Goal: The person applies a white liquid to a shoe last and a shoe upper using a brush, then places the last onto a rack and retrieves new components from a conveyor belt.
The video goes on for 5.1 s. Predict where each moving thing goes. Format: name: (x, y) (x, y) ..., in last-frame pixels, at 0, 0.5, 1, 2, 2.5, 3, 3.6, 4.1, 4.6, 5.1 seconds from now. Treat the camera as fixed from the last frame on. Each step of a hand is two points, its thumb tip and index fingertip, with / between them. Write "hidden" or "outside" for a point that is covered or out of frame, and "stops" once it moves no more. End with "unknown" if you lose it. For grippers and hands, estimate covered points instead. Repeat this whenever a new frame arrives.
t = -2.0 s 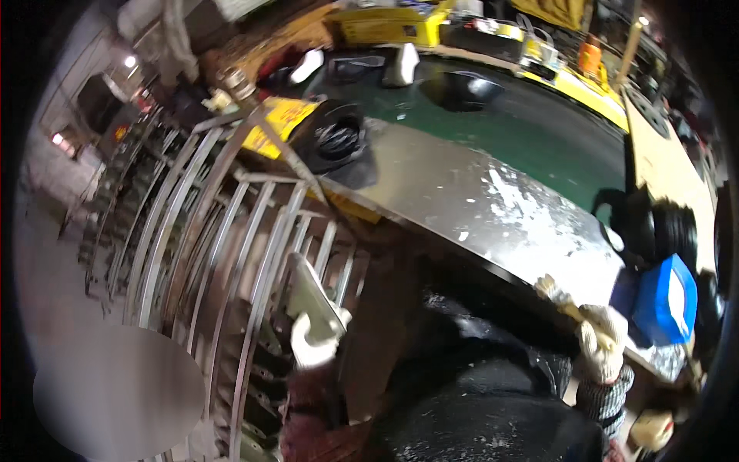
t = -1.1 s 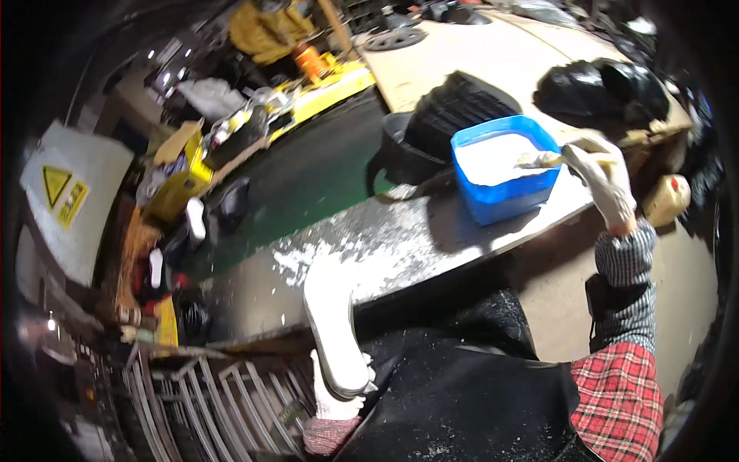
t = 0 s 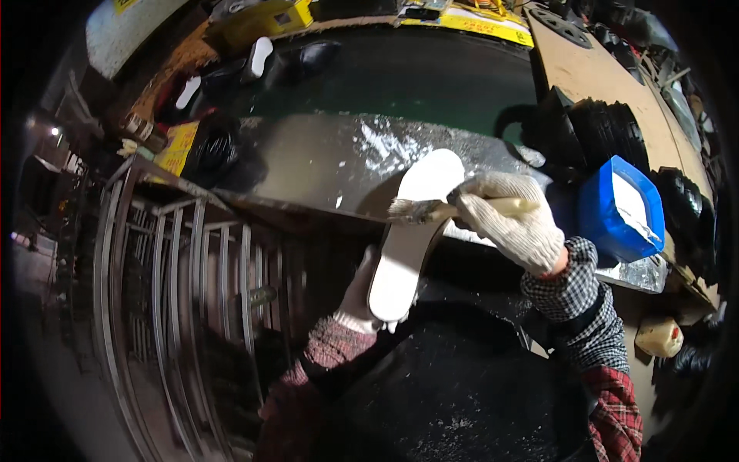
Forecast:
wooden-handled paint brush: (456, 209) (444, 280) (475, 235) (653, 237) (664, 240) (466, 170) (381, 222) (526, 292) (525, 284) (533, 245)
green shoe last with white insole: (413, 234) (407, 239) (405, 253) (257, 68) stops
black shoe upper: (540, 133) (540, 133) (540, 133) (545, 127) (354, 205) (370, 225) (428, 165) (447, 174) (408, 177) (367, 74)
left hand: (367, 248)/(415, 262) (350, 255)/(399, 259) (386, 274)/(396, 266) (510, 110)/(516, 112) (299, 193)/(324, 187) (368, 237)/(365, 213) (427, 212)/(424, 225) (423, 194)/(419, 197) (399, 202)/(397, 185) (350, 89)/(364, 86)
right hand: (461, 208)/(457, 208) (470, 284)/(459, 269) (502, 266)/(491, 238) (664, 266)/(664, 251) (660, 237)/(663, 235) (490, 194)/(484, 162) (371, 263)/(368, 195) (544, 302)/(543, 287) (542, 317)/(536, 282) (547, 265)/(543, 246)

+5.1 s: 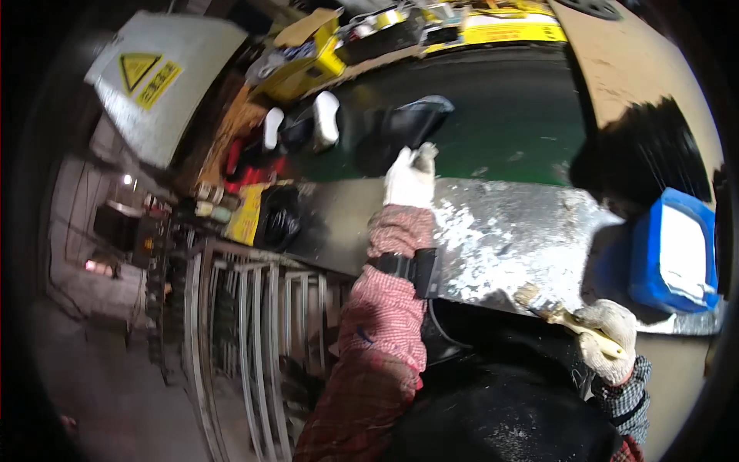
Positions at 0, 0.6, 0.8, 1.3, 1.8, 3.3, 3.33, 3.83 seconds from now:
wooden-handled paint brush: (566, 320) (496, 318) (478, 330) (696, 234) hidden (472, 389) (487, 384) (538, 244)
black shoe upper: (410, 127) (364, 119) stops
green shoe last with white insole: hidden hidden hidden (352, 311) (456, 296) (469, 289) (465, 291) (462, 303)
left hand: (399, 143)/(412, 137) (296, 380)/(291, 382) (298, 365)/(307, 369) (319, 357)/(365, 318) (413, 317)/(472, 314) (425, 301)/(468, 305) (424, 303)/(465, 311) (415, 316)/(457, 331)
right hand: (575, 345)/(579, 320) (515, 332)/(525, 310) (491, 345)/(506, 321) (717, 278)/(713, 244) unknown

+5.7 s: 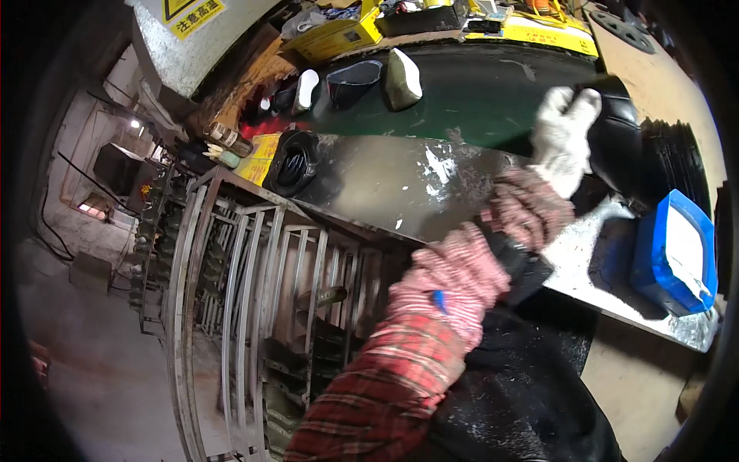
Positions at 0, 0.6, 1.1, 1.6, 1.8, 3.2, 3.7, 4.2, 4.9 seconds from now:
wooden-handled paint brush: hidden hidden hidden (704, 336) (602, 269) (642, 251) (574, 296) (542, 280) hidden
black shoe upper: (608, 133) (428, 197) (414, 185) (466, 229) (477, 246) (462, 230) (432, 101) (381, 77) (381, 77)
left hand: (596, 101)/(590, 107) (424, 198)/(427, 174) (420, 221)/(426, 190) (456, 262)/(457, 255) (466, 270)/(468, 267) (461, 258)/(470, 252) (453, 133)/(444, 138) (298, 334)/(291, 325) (333, 328)/(383, 286)
right hand: (684, 355)/(700, 339) (666, 343)/(684, 321) unknown

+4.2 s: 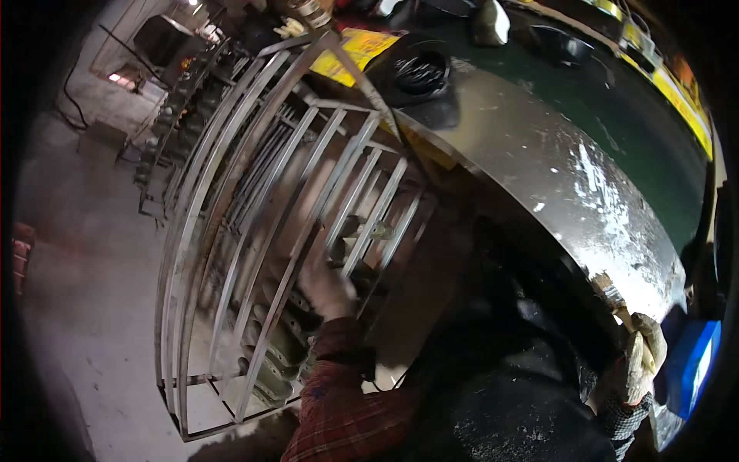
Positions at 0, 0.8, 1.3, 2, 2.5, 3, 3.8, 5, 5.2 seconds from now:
wooden-handled paint brush: (621, 314) hidden hidden (640, 281) (627, 293) (648, 289) (574, 339) hidden hidden
green shoe last with white insole: hidden (470, 223) (520, 210) (530, 253) (549, 255) (548, 258) (545, 221) (490, 29) (490, 29)
left hand: (334, 268)/(327, 256) (452, 309)/(508, 270) (546, 263)/(569, 277) (513, 256)/(545, 295) (528, 256)/(564, 288) (516, 252)/(551, 291) (531, 257)/(545, 261) (689, 244)/(684, 233) (696, 220)/(695, 220)

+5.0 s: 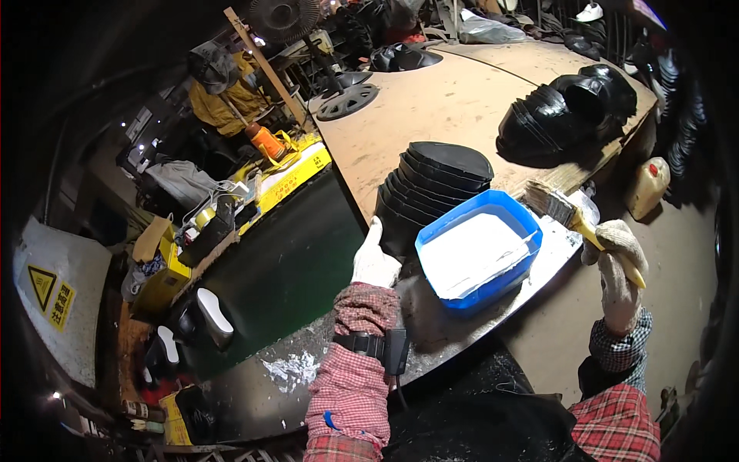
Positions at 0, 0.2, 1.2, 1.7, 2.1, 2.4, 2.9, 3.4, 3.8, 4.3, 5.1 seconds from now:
wooden-handled paint brush: (581, 226) (569, 218) (271, 400) outside (387, 386) (372, 333) (387, 376) (371, 393) (354, 423) (513, 220) (312, 401)
black shoe upper: (396, 231) (373, 244) (300, 421) (308, 375) (309, 378) (307, 412) (245, 332) (198, 335) stops
green shoe last with white insole: hidden hidden hidden hidden hidden hidden hidden hidden outside outside (323, 429)
left hand: (385, 239)/(380, 239) (344, 249)/(352, 240) (312, 434)/(307, 421) (336, 409)/(338, 402) (306, 401)/(310, 396) (313, 430)/(307, 412) (261, 353)/(255, 344) outside outside outside/(302, 441) (320, 443)/(351, 426)
right hand: (599, 258)/(597, 236) (582, 243)/(581, 220) (289, 411)/(276, 393) outside/(257, 456) (397, 401)/(388, 387) (394, 350)/(382, 333) (408, 387)/(397, 368) (389, 396)/(382, 381) (367, 426)/(362, 410) (517, 214)/(511, 205) (326, 405)/(320, 391)

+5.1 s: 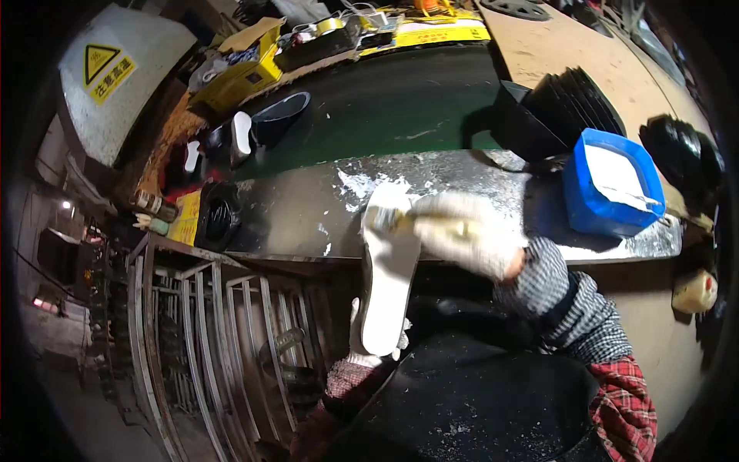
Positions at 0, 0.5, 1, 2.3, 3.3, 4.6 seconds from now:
wooden-handled paint brush: (416, 221) (422, 167) (419, 338) (606, 209) (591, 204) (500, 267)
green shoe last with white insole: (388, 268) (393, 261) (383, 269) (310, 119) stops
black shoe upper: (522, 122) (522, 122) (522, 122) (522, 122) (354, 274) (390, 220)
left hand: (349, 291)/(397, 286) (358, 296)/(401, 288) (351, 291)/(393, 278) (317, 172)/(332, 176) (373, 306)/(364, 282) (387, 253)/(389, 247)
right hand: (434, 232)/(429, 214) (417, 176)/(419, 175) (439, 335)/(434, 322) (627, 243)/(624, 219) (612, 223)/(606, 208) (523, 277)/(523, 255)

